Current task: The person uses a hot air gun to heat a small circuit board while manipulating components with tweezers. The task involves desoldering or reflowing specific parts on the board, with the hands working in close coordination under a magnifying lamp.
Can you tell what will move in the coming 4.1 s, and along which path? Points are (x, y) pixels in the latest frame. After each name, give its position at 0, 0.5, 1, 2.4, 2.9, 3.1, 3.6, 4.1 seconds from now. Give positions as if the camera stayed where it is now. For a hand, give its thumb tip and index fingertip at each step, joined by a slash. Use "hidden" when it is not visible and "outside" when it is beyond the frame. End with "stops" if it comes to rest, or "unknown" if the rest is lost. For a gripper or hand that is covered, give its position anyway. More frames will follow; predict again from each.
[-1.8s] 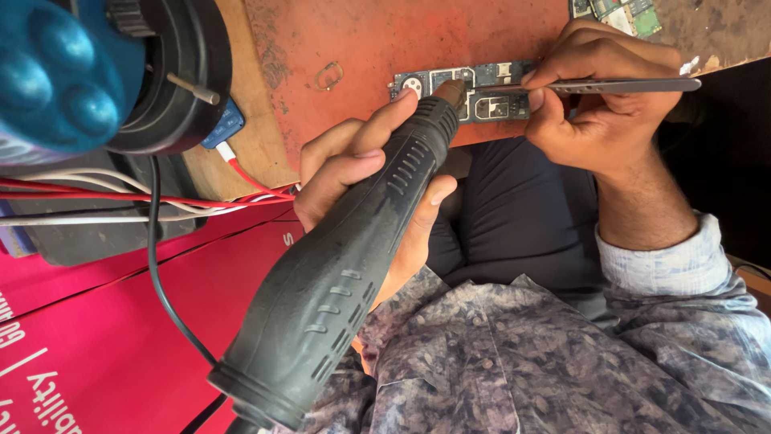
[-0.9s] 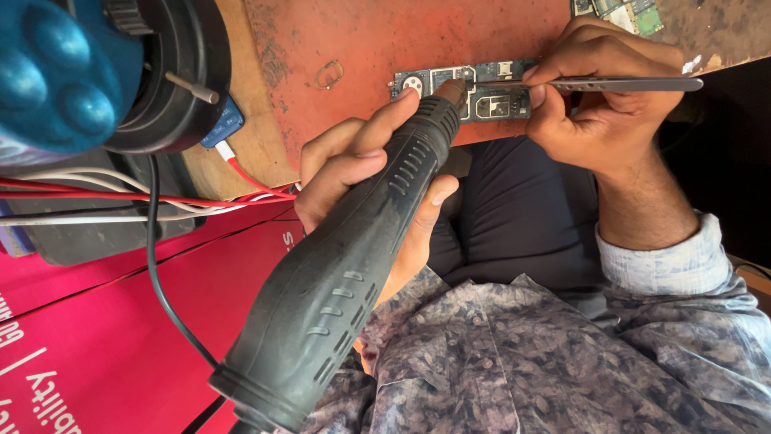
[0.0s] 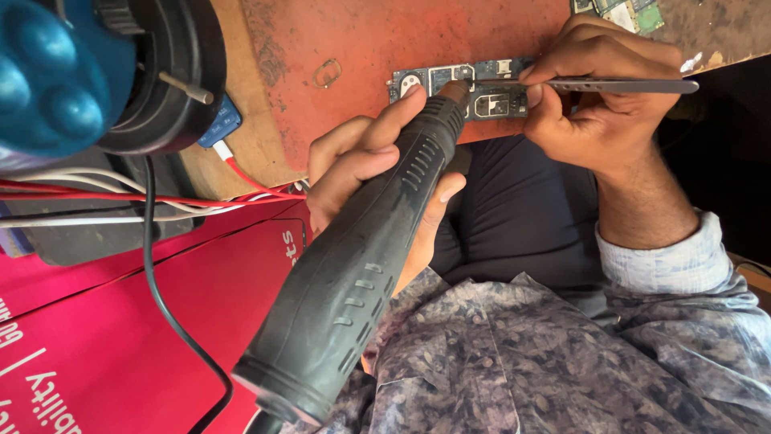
black hot air gun: (364, 246) (370, 241) (374, 240) (377, 232) (370, 228) (369, 225) (359, 227) (353, 232)
metal tweezers: (585, 84) (586, 85) (586, 86) (577, 104) (549, 138) (545, 142) (544, 141) (543, 133)
left hand: (462, 173)/(408, 149) (466, 172)/(407, 150) (467, 170)/(402, 144) (463, 183)/(400, 152) (444, 200)/(396, 169) (440, 197)/(392, 169) (434, 194)/(380, 166) (430, 194)/(372, 168)
right hand: (529, 87)/(539, 68) (530, 86)/(539, 69) (530, 86)/(539, 70) (528, 95)/(537, 85) (515, 130)/(518, 124) (508, 131)/(510, 125) (511, 135)/(513, 130) (509, 129)/(509, 121)

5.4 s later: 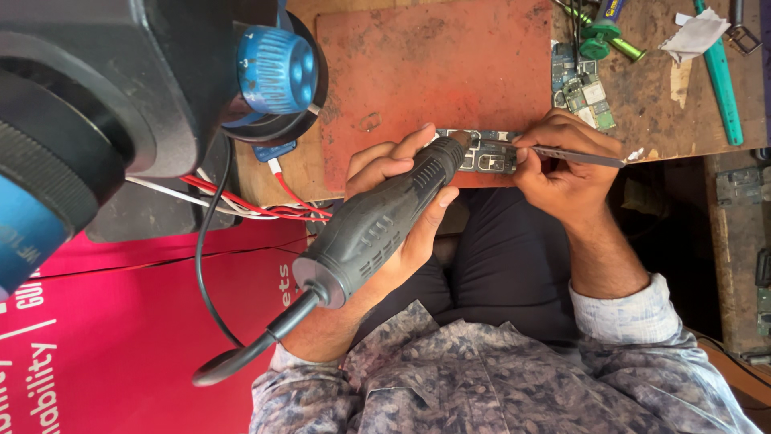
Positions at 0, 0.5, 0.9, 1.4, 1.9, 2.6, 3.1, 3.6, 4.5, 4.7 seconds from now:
black hot air gun: (385, 218) (386, 219) (390, 218) (395, 218) (400, 218) stops
left hand: (454, 194)/(416, 159) (456, 192)/(412, 159) (459, 191)/(416, 158) (462, 195)/(419, 159) stops

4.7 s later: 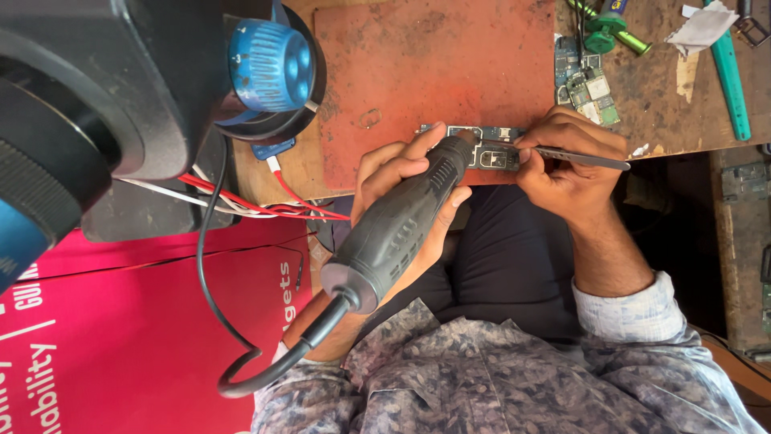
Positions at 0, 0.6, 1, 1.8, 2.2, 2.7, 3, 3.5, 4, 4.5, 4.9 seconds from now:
black hot air gun: (401, 222) (404, 221) (401, 219) (394, 221) (393, 221) (393, 221) (397, 220) (399, 219) (394, 216) (390, 215) (345, 249)
metal tweezers: (555, 153) (556, 153) (557, 153) (557, 153) (559, 153) (555, 154) (556, 153) (556, 153) (556, 153) (556, 154) (570, 147)
left hand: (468, 191)/(425, 159) (471, 196)/(427, 159) (473, 195)/(428, 158) (464, 192)/(419, 159) (464, 193)/(418, 160) (464, 193)/(418, 160) (467, 194)/(423, 158) (469, 194)/(424, 157) (467, 193)/(420, 157) (464, 192)/(431, 156) (432, 206)/(363, 186)
right hand: (525, 146)/(527, 139) (525, 146)/(527, 139) (525, 146)/(527, 139) (527, 144)/(529, 139) (527, 145)/(530, 139) (526, 147)/(527, 140) (526, 146)/(526, 138) (525, 146)/(527, 138) (525, 146)/(526, 139) (527, 145)/(527, 138) (538, 134)/(540, 131)

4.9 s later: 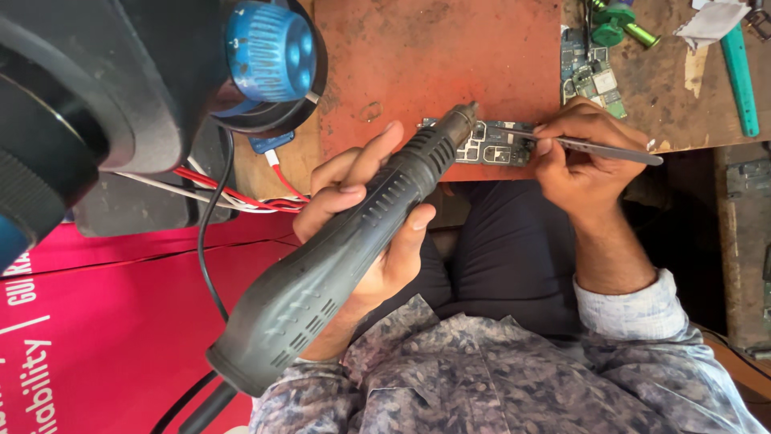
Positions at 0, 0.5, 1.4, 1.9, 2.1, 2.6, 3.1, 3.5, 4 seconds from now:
metal tweezers: (576, 145) (565, 147) (563, 147) (565, 146) (563, 149) (564, 147) (561, 148) (557, 151) (576, 137)
left hand: (435, 204)/(365, 183) (436, 200)/(367, 178) (441, 198)/(372, 176) (442, 196)/(378, 174) stops
right hand: (543, 131)/(546, 128) (535, 136)/(539, 132) (533, 138)/(536, 132) (535, 135)/(537, 130) (532, 142)/(537, 133) (530, 139)/(535, 131) (530, 139)/(534, 131) (525, 143)/(532, 135) (545, 129)/(552, 126)

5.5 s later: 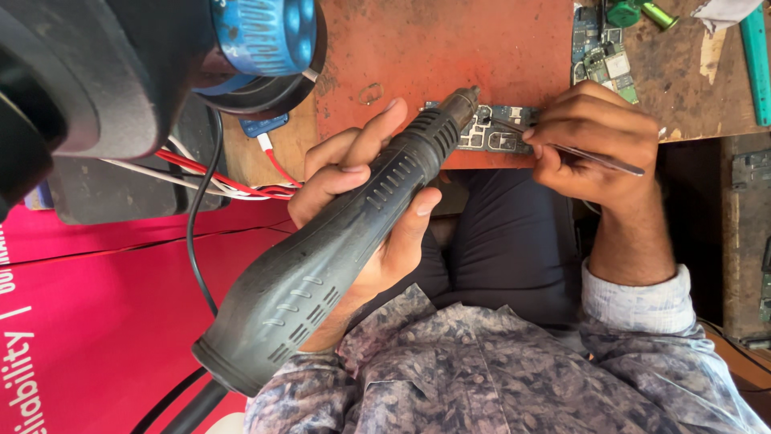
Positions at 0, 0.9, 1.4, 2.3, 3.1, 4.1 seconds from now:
metal tweezers: (567, 148) (564, 146) (565, 145) (572, 141) (584, 139) (607, 121)
right hand: (528, 134)/(533, 132) (524, 133)/(530, 126) (529, 133)/(536, 125) (536, 129)/(545, 122) (538, 123)/(548, 116) (581, 104)/(586, 87)

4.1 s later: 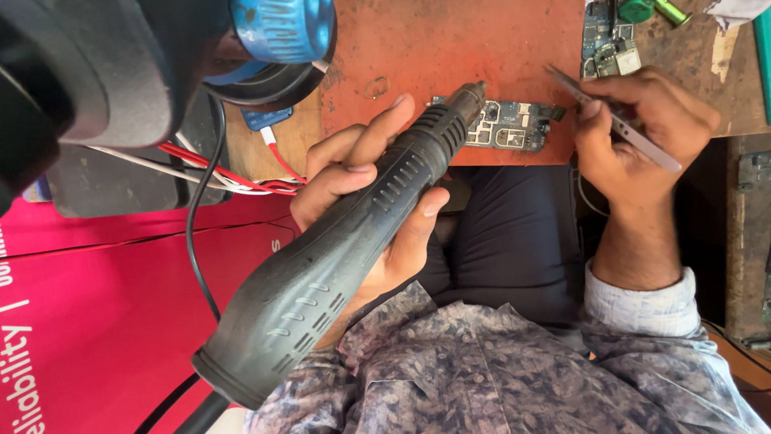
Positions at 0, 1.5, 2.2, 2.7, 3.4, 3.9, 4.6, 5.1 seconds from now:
black hot air gun: (341, 246) (342, 248) (344, 249) (347, 248) (349, 247) (378, 232) stops
metal tweezers: (614, 121) (575, 152) (578, 150) (575, 150) (573, 155) (574, 155) (583, 149) (582, 150)
left hand: (447, 191)/(370, 164) (448, 192)/(371, 165) (451, 194)/(374, 167) (454, 194)/(378, 167) (458, 193)/(381, 165) (475, 189)/(417, 153) (481, 189)/(433, 154) (479, 189)/(423, 154)
right hand: (589, 103)/(593, 86) (529, 138)/(537, 120) (530, 134)/(540, 122) (528, 130)/(538, 118) (527, 137)/(537, 126) (522, 135)/(535, 126) (537, 134)/(543, 117) (536, 135)/(544, 118)

